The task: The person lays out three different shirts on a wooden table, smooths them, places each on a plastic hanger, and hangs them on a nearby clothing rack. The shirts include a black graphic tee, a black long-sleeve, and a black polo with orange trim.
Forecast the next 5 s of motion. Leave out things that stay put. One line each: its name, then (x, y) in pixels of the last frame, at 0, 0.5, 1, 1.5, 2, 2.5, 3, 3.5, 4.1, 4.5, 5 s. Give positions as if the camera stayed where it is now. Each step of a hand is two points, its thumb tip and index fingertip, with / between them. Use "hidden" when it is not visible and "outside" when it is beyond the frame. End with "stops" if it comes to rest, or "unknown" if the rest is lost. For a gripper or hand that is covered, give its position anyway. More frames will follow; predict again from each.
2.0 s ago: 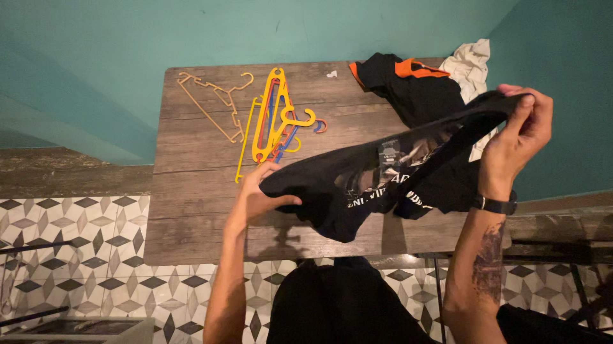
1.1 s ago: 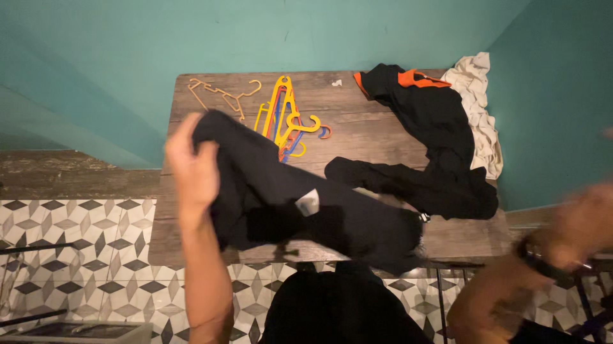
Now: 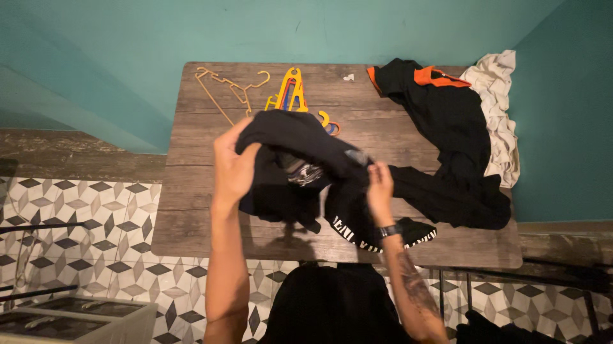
black long-sleeve shirt with large graphic: (306, 172) (388, 188) (381, 176) (358, 128) (350, 158) (341, 160) (349, 176) (350, 184) (360, 190) (373, 194) (369, 186)
left hand: (260, 144)/(264, 122) (273, 168)/(276, 152) (288, 174)/(285, 161) (297, 172)/(282, 157) (293, 209)/(287, 214) (279, 187)/(268, 186) (283, 231)/(266, 223) (290, 237)/(264, 215) (306, 240)/(289, 217) (290, 230)/(283, 210) (271, 208)/(269, 200)
right hand: (370, 168)/(369, 165) (468, 166)/(465, 163) (440, 159)/(440, 157) (398, 152)/(410, 149) (367, 208)/(375, 212) (380, 198)/(395, 200) (377, 228)/(384, 224) (409, 227)/(429, 228) (476, 202)/(498, 196) (396, 216)/(422, 197) (392, 222)/(420, 197)

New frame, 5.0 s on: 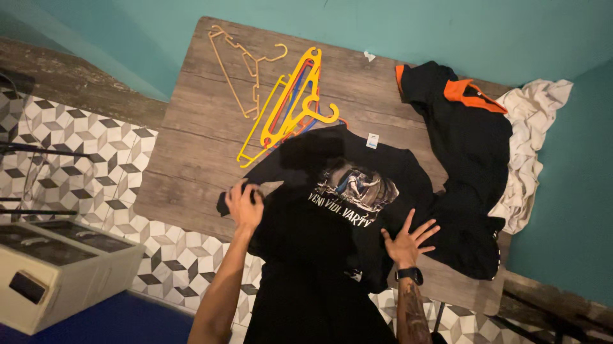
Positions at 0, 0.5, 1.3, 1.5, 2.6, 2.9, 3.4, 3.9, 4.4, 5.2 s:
black long-sleeve shirt with large graphic: (340, 205) (345, 202) (345, 202) (345, 202) (375, 216) (371, 218) (365, 217) (372, 205) (370, 214) (366, 214)
thick yellow plastic hanger: (301, 99) (316, 92) (309, 118) (349, 171) (543, 246) (555, 210) (435, 112) (407, 132) (412, 164) (419, 169)
left hand: (259, 195)/(258, 186) (294, 148)/(290, 131) (301, 179)/(291, 170) (323, 224)/(315, 213) (402, 188)/(403, 173) (401, 194)/(406, 189) (411, 197)/(413, 192) (415, 188)/(414, 180) (401, 184)/(395, 186) (359, 169)/(358, 144)
right hand: (381, 229)/(415, 209) (352, 233)/(388, 212) (349, 244)/(378, 228) (362, 227)/(371, 213) (505, 281)/(507, 268) (515, 249)/(514, 238) (430, 152)/(426, 143) (414, 157)/(409, 152) (424, 175)/(421, 170) (426, 180)/(422, 175)

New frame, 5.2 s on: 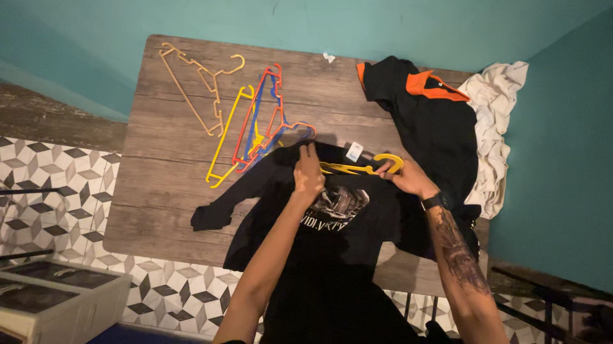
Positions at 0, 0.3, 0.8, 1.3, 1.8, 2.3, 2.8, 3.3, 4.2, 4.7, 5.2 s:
black long-sleeve shirt with large graphic: (321, 216) (321, 217) (320, 217) (320, 222) (322, 221) (322, 220) (325, 233) (327, 275) (316, 323) outside outside
thick yellow plastic hanger: (358, 168) (353, 163) (351, 160) (346, 159) (352, 157) (354, 154) (362, 176) (379, 226) (343, 294) (397, 336) outside
left hand: (317, 170)/(312, 145) (324, 176)/(327, 151) (327, 163)/(330, 160) (316, 160)/(321, 154) (324, 157)/(325, 151) (320, 154)/(304, 152) (300, 167)/(297, 157) (306, 230)/(303, 222) (268, 266)/(267, 261) (312, 295)/(309, 283) (391, 296)/(393, 274)
right hand: (382, 175)/(378, 170) (373, 170)/(369, 167) (373, 174)/(375, 154) (404, 179)/(400, 171) (377, 168)/(381, 155) (379, 165)/(381, 158) (398, 191)/(402, 180) (424, 235)/(430, 220) outside/(434, 330) outside outside

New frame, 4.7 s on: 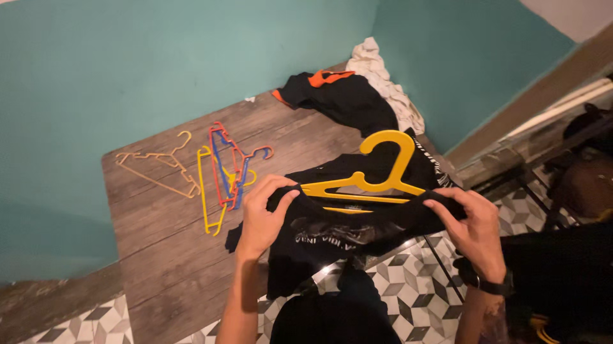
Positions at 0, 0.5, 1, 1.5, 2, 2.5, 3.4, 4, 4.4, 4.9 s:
black long-sleeve shirt with large graphic: (345, 229) (403, 223) (478, 237) (523, 263) (562, 317) (510, 294) (475, 253) (507, 244) (517, 243) (538, 250)
thick yellow plastic hanger: (366, 188) (468, 174) (612, 207) outside outside outside (600, 235) outside outside outside
left hand: (296, 193)/(291, 184) (352, 177)/(347, 163) (390, 167)/(393, 158) (376, 184)/(384, 172) (383, 195)/(381, 166) (547, 179)/(573, 161) (566, 160)/(593, 140) outside outside outside
right hand: (430, 203)/(437, 190) (545, 209)/(563, 203) outside outside outside outside (595, 301)/outside (580, 235)/(600, 236) (594, 230)/outside outside

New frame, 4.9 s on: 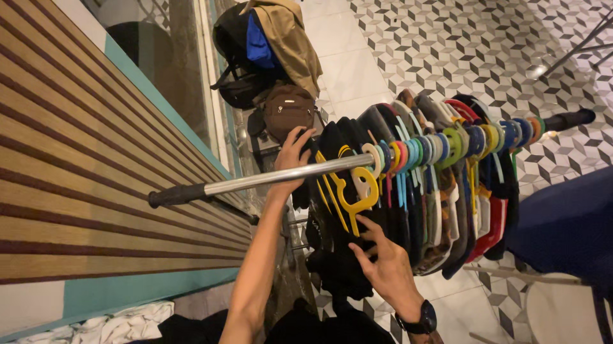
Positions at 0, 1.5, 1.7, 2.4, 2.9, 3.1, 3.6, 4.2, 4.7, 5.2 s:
black long-sleeve shirt with large graphic: (330, 229) (326, 211) (327, 223) (332, 232) outside stops
thick yellow plastic hanger: (343, 196) (348, 175) (351, 177) (356, 180) (356, 180) (356, 180) (356, 180) hidden hidden hidden
left hand: (308, 153)/(312, 130) (356, 247)/(343, 224) (365, 271)/(351, 244) (366, 321)/(357, 296) (355, 319)/(346, 306) (365, 337)/(354, 324) outside outside outside outside
right hand: (352, 247)/(361, 216) (350, 218)/(356, 200) (354, 220)/(360, 202) (373, 237)/(372, 210) (390, 305)/(382, 275) (401, 328)/(389, 296) outside/(397, 319) outside outside outside

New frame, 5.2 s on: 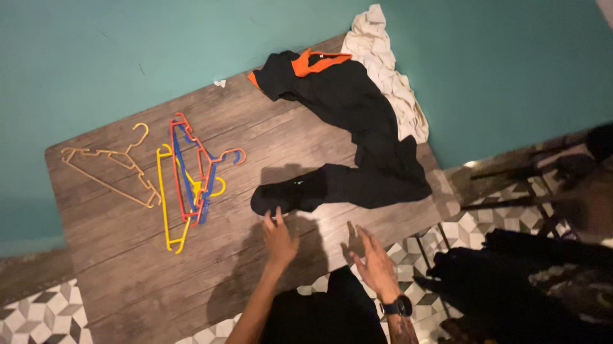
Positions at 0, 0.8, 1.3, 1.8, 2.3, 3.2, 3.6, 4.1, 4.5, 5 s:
black shirt with small white lettering: (350, 186) (349, 167) (340, 169) (337, 144) (333, 142) (327, 142) (324, 151) (321, 132) (318, 157) (304, 150)
left hand: (296, 230)/(280, 207) (295, 181)/(289, 171) (284, 180)/(276, 171) (286, 155)/(279, 142) (284, 162)/(269, 133) (313, 145)/(292, 137) (304, 144)/(299, 138) (306, 120)/(311, 112) (321, 162)/(318, 132) (291, 123)/(290, 108)
right hand: (352, 254)/(359, 225) (373, 188)/(376, 176) (368, 190)/(373, 178) (374, 165)/(379, 155) (346, 162)/(355, 148) (312, 177)/(311, 167) (337, 159)/(345, 146) (323, 188)/(323, 172) (334, 145)/(340, 112) (335, 144)/(338, 138)

